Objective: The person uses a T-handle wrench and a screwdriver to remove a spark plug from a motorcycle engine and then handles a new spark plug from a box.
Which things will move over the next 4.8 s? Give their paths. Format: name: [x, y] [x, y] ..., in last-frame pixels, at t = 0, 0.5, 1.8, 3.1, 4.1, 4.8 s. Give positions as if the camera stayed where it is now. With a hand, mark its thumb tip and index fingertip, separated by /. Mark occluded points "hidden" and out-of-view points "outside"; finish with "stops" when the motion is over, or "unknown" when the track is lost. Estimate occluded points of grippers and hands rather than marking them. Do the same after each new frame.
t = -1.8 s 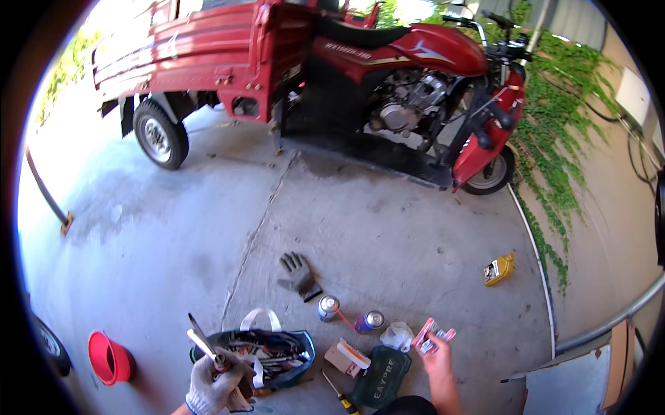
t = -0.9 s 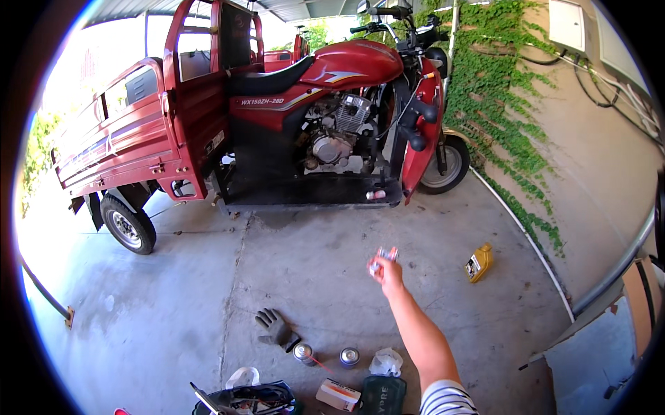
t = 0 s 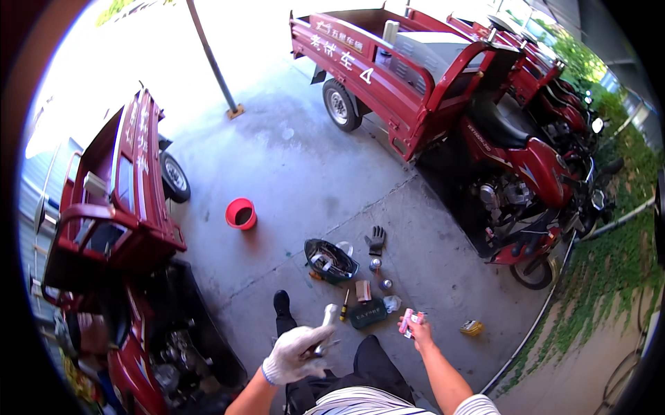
red-handled screwdriver: [302, 354] outside hidden [97, 406] [148, 362] [148, 367]
metal spark plug socket wrench: [328, 317] outside hidden [101, 410] [146, 362] [147, 367]
spare white work glove: hidden outside hidden hidden [141, 366] [144, 371]
bunch of red spark plug boxes: [412, 323] [386, 336] outside outside [160, 374] [119, 372]
left hand: [329, 362]/[329, 328] outside unknown
right hand: [408, 318]/[406, 315] [382, 332]/[385, 330] outside [133, 413]/[135, 411] [172, 371]/[173, 373] [163, 383]/[163, 386]

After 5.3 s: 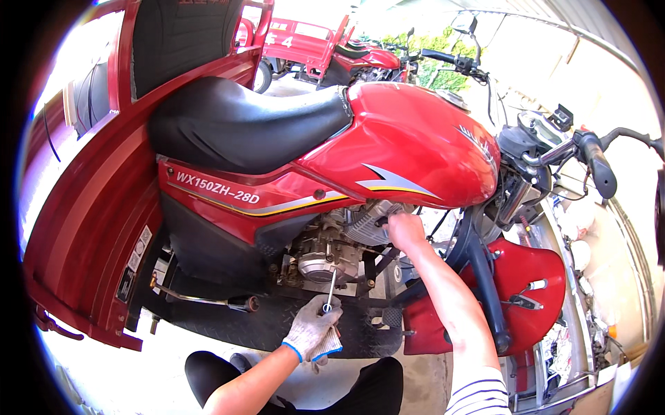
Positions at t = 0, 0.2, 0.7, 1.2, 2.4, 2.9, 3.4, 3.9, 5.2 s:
red-handled screwdriver: [329, 297] [333, 298] [339, 298] [381, 274] [385, 273] [349, 294] [339, 301] [337, 301] [273, 301]
metal spark plug socket wrench: [327, 308] [330, 310] [335, 302] [391, 235] [387, 225] [393, 222] [382, 222] [387, 220] [389, 223]
spare white work glove: [328, 345] [330, 347] [330, 345] [354, 322] [382, 324] [337, 359] [335, 364] [335, 361] [263, 313]
black spark plug cap: [382, 221] [383, 220] [398, 241] hidden hidden hidden hidden hidden hidden
left hand: [340, 311]/[339, 307] [342, 314]/[340, 309] [344, 316]/[336, 288] [378, 296]/[361, 269] [393, 291]/[381, 293] [354, 325]/[345, 330] [346, 332]/[338, 338] [346, 328]/[337, 336] [261, 292]/[255, 294]
right hand: [383, 228]/[394, 225] [384, 228]/[395, 226] [360, 285]/[367, 270] [386, 240]/[386, 232] [397, 232]/[401, 235] [413, 215]/[414, 221] [386, 223]/[395, 225] stops

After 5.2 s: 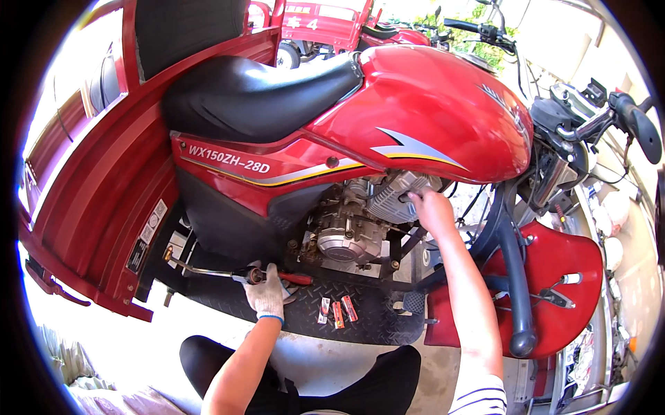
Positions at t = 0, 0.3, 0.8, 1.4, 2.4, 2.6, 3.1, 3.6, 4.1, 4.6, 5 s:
left hand: [271, 268]/[266, 271] [343, 296]/[339, 285] [359, 306]/[357, 305] [356, 302]/[359, 303] [356, 301]/[359, 302] [358, 301]/[360, 302] [361, 303]/[363, 303] stops

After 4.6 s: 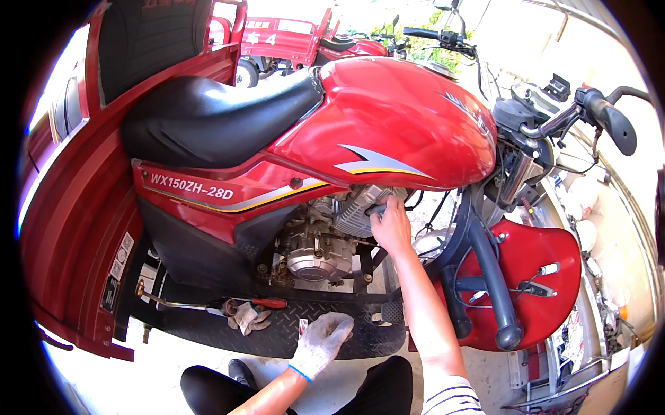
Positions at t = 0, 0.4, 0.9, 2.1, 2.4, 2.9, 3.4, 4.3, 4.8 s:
metal spark plug socket wrench: [375, 210] [369, 208] [373, 210] [370, 210] [371, 210] [376, 217] [375, 211] [347, 335] [343, 329]
right hand: [379, 201]/[385, 200] [372, 207]/[381, 206] [377, 205]/[386, 202] [374, 207]/[385, 204] [377, 210]/[383, 206] [377, 222]/[380, 212] [373, 218]/[374, 207] [346, 339]/[352, 304] [353, 324]/[348, 301]

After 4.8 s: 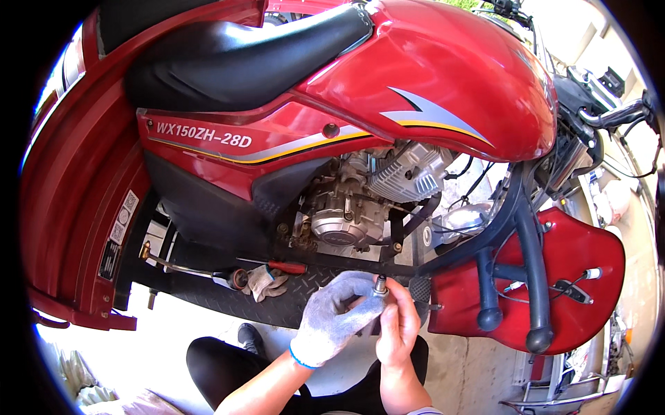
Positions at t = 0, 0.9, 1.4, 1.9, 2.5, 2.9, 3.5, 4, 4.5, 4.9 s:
metal spark plug socket wrench: [374, 311] [293, 277] [326, 297] [323, 293] [310, 281] [308, 287] [327, 307] [329, 310] [328, 309] [324, 308]
orange-red spark plug box: hidden [347, 297] [363, 291] [354, 302] [342, 295] [334, 322] [350, 348] [353, 346] [349, 346] [347, 345]
old dark-tipped spark plug: [380, 286] [364, 293] hidden hidden hidden [377, 303] stops
new shiny spark plug: hidden hidden hidden hidden [369, 297] [386, 290] [363, 311] [367, 304] [370, 308] [378, 310]
left hand: [379, 304]/[378, 295] [317, 267]/[318, 273] [348, 284]/[351, 272] [350, 289]/[348, 293] [332, 272]/[334, 276] [338, 286]/[338, 275] [360, 308]/[365, 305] [367, 311]/[364, 296] [363, 310]/[363, 302] [360, 309]/[360, 302]
right hand: [388, 307]/[384, 278] [354, 291]/[363, 281] [377, 301]/[380, 287] [383, 288]/[362, 293] [374, 302]/[369, 292] [406, 297]/[402, 287] [391, 317]/[394, 292] [381, 303]/[384, 307] [379, 314]/[389, 305] [392, 314]/[404, 306]

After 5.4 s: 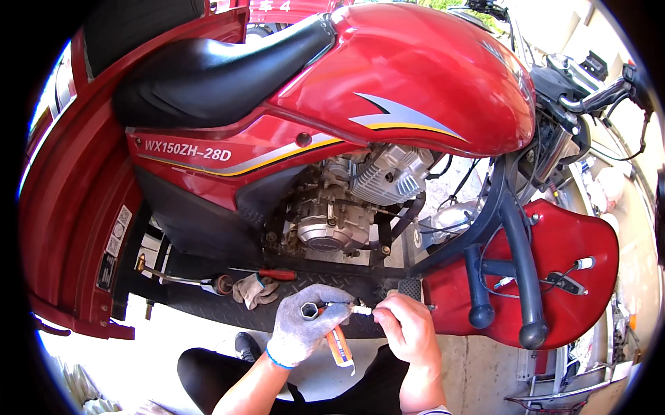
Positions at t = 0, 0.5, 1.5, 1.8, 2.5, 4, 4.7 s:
metal spark plug socket wrench: [309, 310] [312, 310] [312, 311] [315, 304] [316, 305] [315, 304] [403, 176]
orange-red spark plug box: [339, 345] [343, 345] [339, 346] [344, 337] [343, 337] [321, 284] [333, 296]
new shiny spark plug: [359, 309] [363, 308] [341, 299] [407, 197] [393, 176] [388, 175] hidden
left hand: [347, 308]/[346, 300] [349, 308]/[348, 299] [351, 315]/[349, 299] [346, 297]/[346, 289] [343, 297]/[346, 293] [294, 270]/[292, 260] [311, 282]/[313, 276]
right hand: [367, 319]/[379, 308] [372, 320]/[384, 297] [352, 326]/[356, 317] [413, 204]/[416, 198] [396, 175]/[402, 174] [321, 317]/[321, 300] [409, 180]/[414, 177]

